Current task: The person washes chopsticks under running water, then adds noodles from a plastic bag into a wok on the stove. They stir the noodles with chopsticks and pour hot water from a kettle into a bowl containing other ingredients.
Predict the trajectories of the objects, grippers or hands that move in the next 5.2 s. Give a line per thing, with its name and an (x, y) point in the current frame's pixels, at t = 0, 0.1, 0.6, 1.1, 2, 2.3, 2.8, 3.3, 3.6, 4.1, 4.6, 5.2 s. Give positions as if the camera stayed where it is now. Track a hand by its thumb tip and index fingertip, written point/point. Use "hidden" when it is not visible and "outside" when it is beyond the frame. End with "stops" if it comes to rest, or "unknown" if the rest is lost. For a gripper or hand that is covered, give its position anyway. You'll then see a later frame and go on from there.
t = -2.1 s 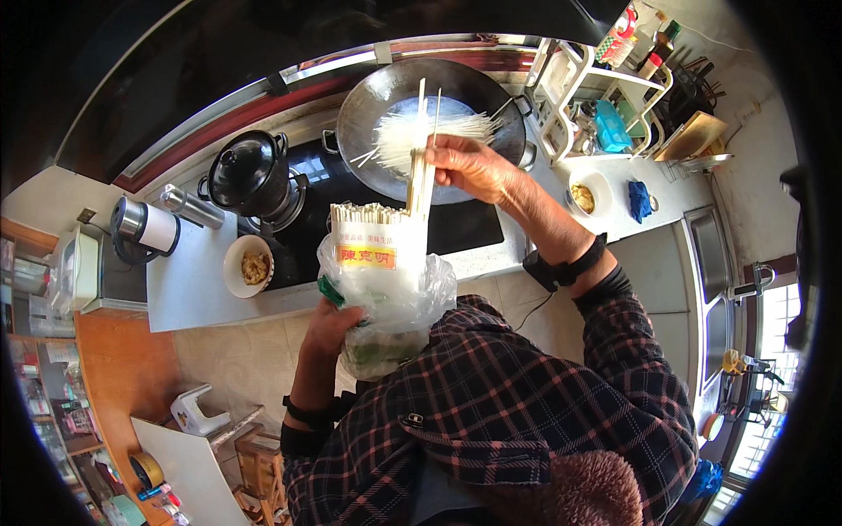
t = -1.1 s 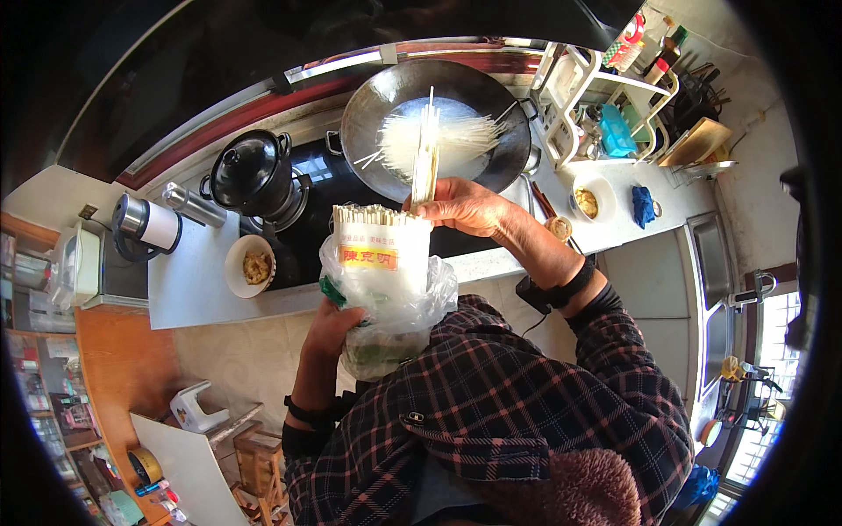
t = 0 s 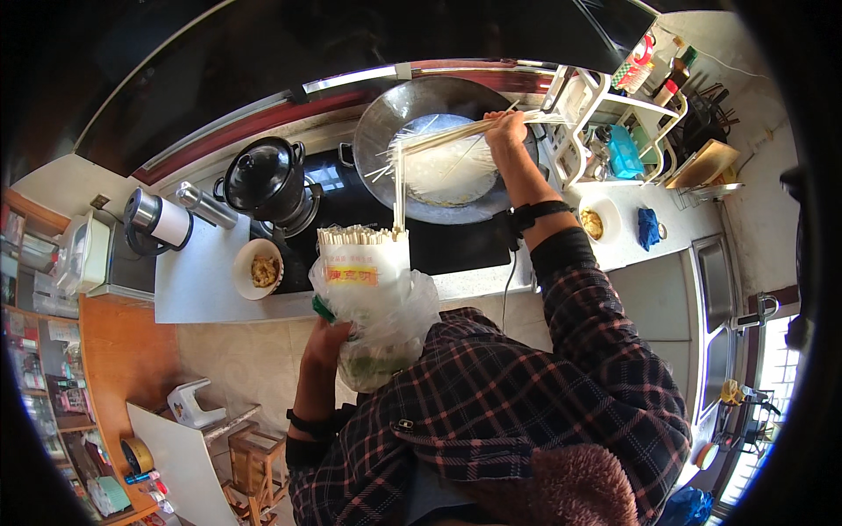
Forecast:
clear plastic bag with noodle packet: (374, 306) (373, 307) (379, 303) (387, 302) (376, 312) (379, 312) (376, 309) (370, 316) (340, 324) (325, 355) hidden hidden
pair of dark red chopsticks: hidden hidden hidden hidden hidden hidden hidden (573, 259) (573, 259) (569, 238) (626, 254) (459, 177)
thick bunch of dry noodles: (460, 131) (453, 137) (446, 147) hidden hidden hidden hidden hidden hidden hidden hidden hidden
few strands of dry noodles: (399, 195) (397, 194) (408, 199) (427, 202) (456, 144) hidden hidden hidden hidden hidden hidden hidden
left hand: (353, 329)/(361, 289) (352, 330)/(361, 289) (353, 324)/(361, 286) (361, 320)/(366, 282) (353, 332)/(362, 297) (354, 332)/(361, 295) (349, 329)/(360, 293) (341, 319)/(363, 296) (324, 334)/(338, 319) (306, 407)/(319, 398) unknown
right hand: (514, 109)/(507, 110) (504, 109)/(492, 112) (443, 184)/(440, 207) (424, 195)/(418, 208) (475, 147)/(490, 150) (436, 182)/(419, 186) (417, 211)/(400, 183) (459, 243)/(441, 221) (582, 258)/(577, 257) (558, 249)/(560, 244) (607, 257)/(606, 253) (446, 168)/(440, 172)

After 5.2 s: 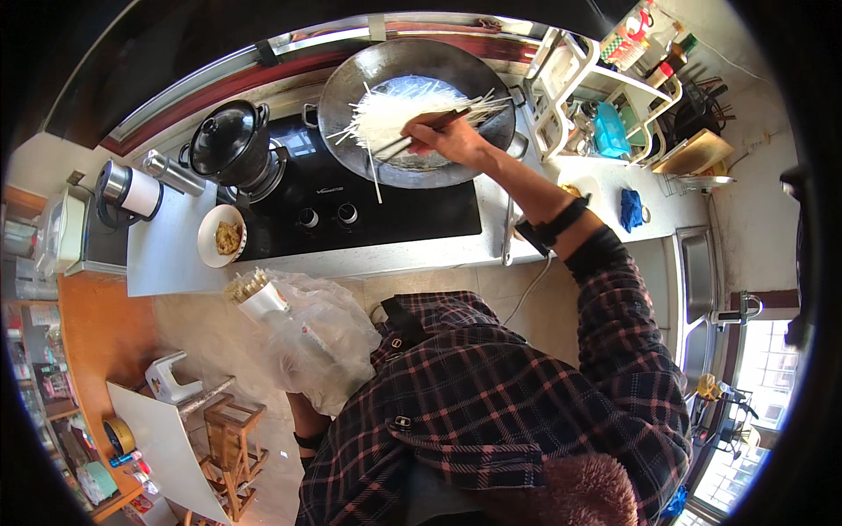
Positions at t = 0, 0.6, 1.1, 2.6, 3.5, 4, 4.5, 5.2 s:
pair of dark red chopsticks: (421, 134) (446, 96) (427, 116) (434, 114) (439, 125) (437, 80) (414, 104) (481, 97)
right hand: (413, 128)/(407, 133) (445, 90)/(444, 91) (425, 107)/(420, 111) (435, 113)/(432, 110) (446, 109)/(441, 114) (443, 72)/(444, 76) (412, 98)/(411, 103) (484, 81)/(482, 94)

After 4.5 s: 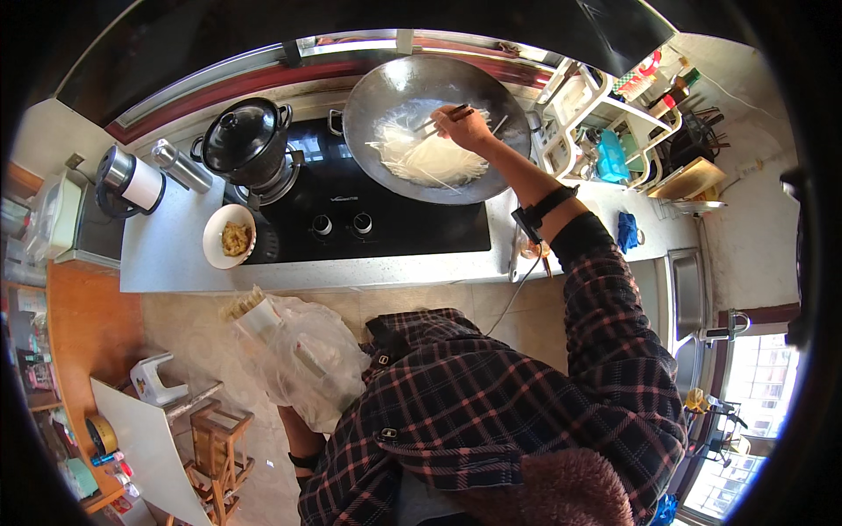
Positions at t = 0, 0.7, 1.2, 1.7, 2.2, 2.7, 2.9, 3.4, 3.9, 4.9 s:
pair of dark red chopsticks: (445, 121) (509, 119) (450, 117) (454, 102) (477, 114) (465, 114) (475, 89) (433, 124) (478, 121) (465, 118)
right hand: (435, 115)/(432, 119) (506, 105)/(502, 117) (446, 107)/(438, 113) (451, 94)/(450, 98) (475, 100)/(470, 111) (462, 98)/(456, 110) (463, 79)/(462, 84) (431, 111)/(425, 119) (474, 112)/(474, 116) (463, 117)/(460, 115)

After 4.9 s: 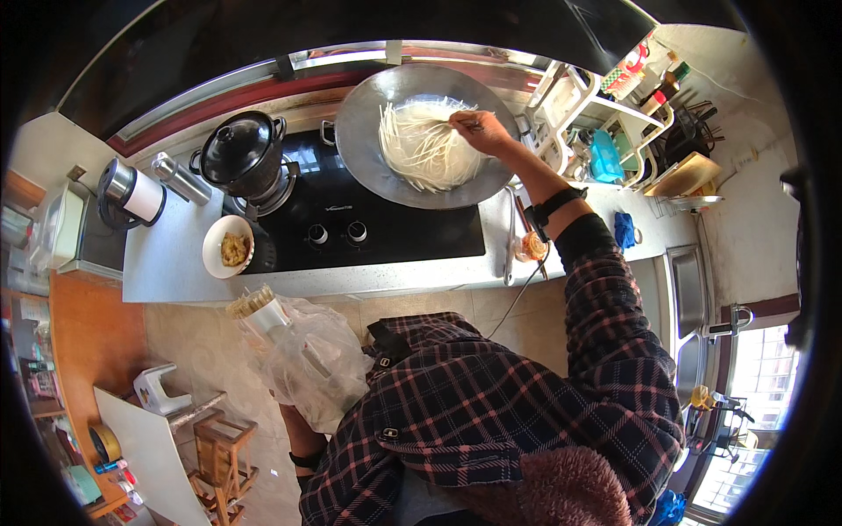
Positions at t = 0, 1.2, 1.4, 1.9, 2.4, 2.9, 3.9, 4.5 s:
clear plastic bag with noodle packet: hidden (302, 357) (301, 357) (303, 350) (305, 352) (308, 349) (308, 348) (321, 339)
pair of dark red chopsticks: (455, 125) (412, 110) (416, 121) (468, 122) (428, 148) (500, 121) (452, 149) (476, 246)
right hand: (453, 124)/(450, 122) (410, 99)/(405, 105) (413, 114)/(408, 118) (463, 121)/(457, 121) (427, 152)/(418, 150) (494, 110)/(491, 117) (460, 143)/(456, 136) (468, 261)/(466, 253)

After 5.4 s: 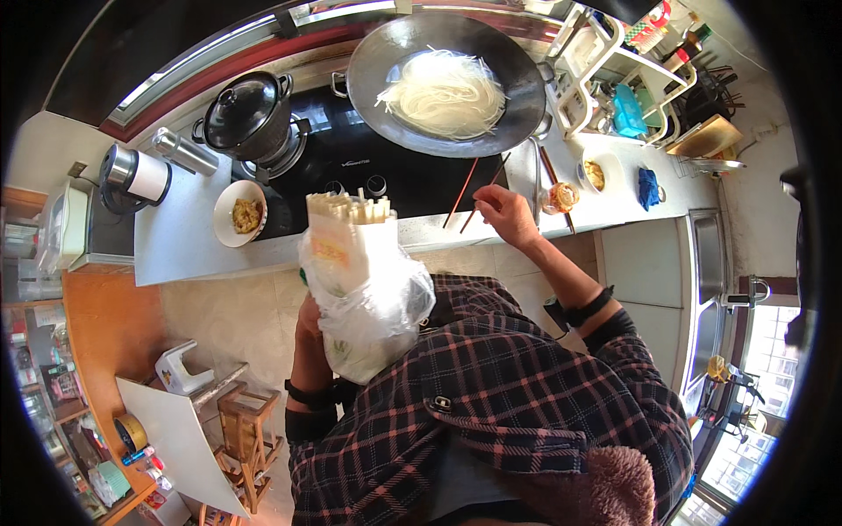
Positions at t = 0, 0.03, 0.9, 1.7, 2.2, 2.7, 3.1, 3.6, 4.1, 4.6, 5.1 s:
clear plastic bag with noodle packet: (363, 284) (366, 283) (391, 284) (390, 280) (372, 278) (380, 275) (381, 277) (361, 288) (382, 330) (360, 448) outside
small bunch of dry noodles: hidden hidden (453, 188) (470, 137) (443, 80) (448, 83) (448, 83) hidden hidden hidden hidden
few strands of dry noodles: hidden hidden hidden hidden (412, 185) (422, 184) (443, 157) (459, 90) hidden hidden hidden
left hand: (325, 286)/(346, 262) (325, 286)/(346, 262) (362, 297)/(371, 256) (361, 293)/(372, 255) (350, 288)/(360, 253) (355, 286)/(364, 251) (353, 288)/(363, 250) (343, 296)/(347, 266) (348, 346)/(347, 320) (360, 468)/(344, 449) outside/(338, 520)
right hand: (480, 205)/(477, 198) (474, 204)/(471, 201) (448, 171)/(449, 176) (490, 82)/(476, 100) (508, 75)/(496, 79) (440, 164)/(429, 177) (452, 123)/(446, 132) (522, 84)/(528, 83) (422, 262)/(395, 253) (358, 440)/(336, 417) outside

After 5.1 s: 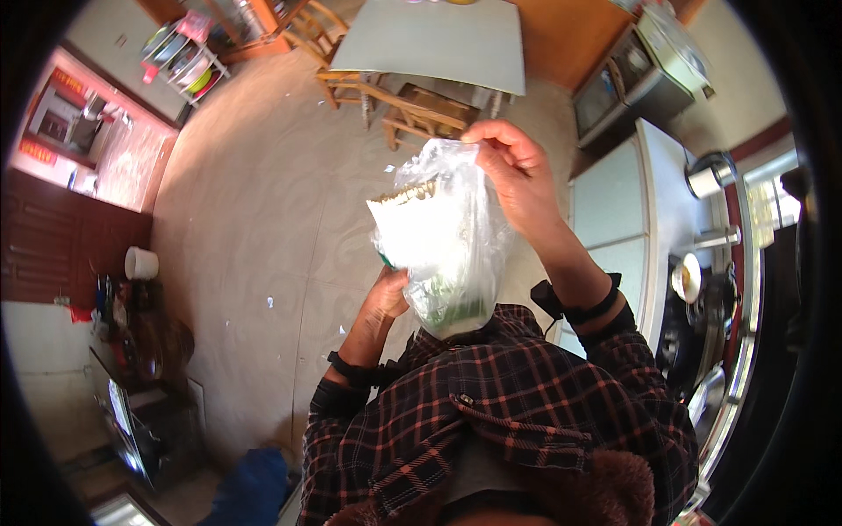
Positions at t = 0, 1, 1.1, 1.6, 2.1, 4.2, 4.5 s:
clear plastic bag with noodle packet: (443, 239) (236, 107) (233, 100) (222, 64) (225, 43) outside outside
left hand: (415, 267)/(425, 240) (190, 141)/(201, 134) (187, 127)/(190, 125) (186, 75)/(188, 67) (196, 33)/(196, 32) outside outside
right hand: (473, 153)/(460, 141) (287, 112)/(277, 107) (284, 103)/(278, 98) (257, 62)/(255, 62) (258, 49)/(259, 52) outside outside

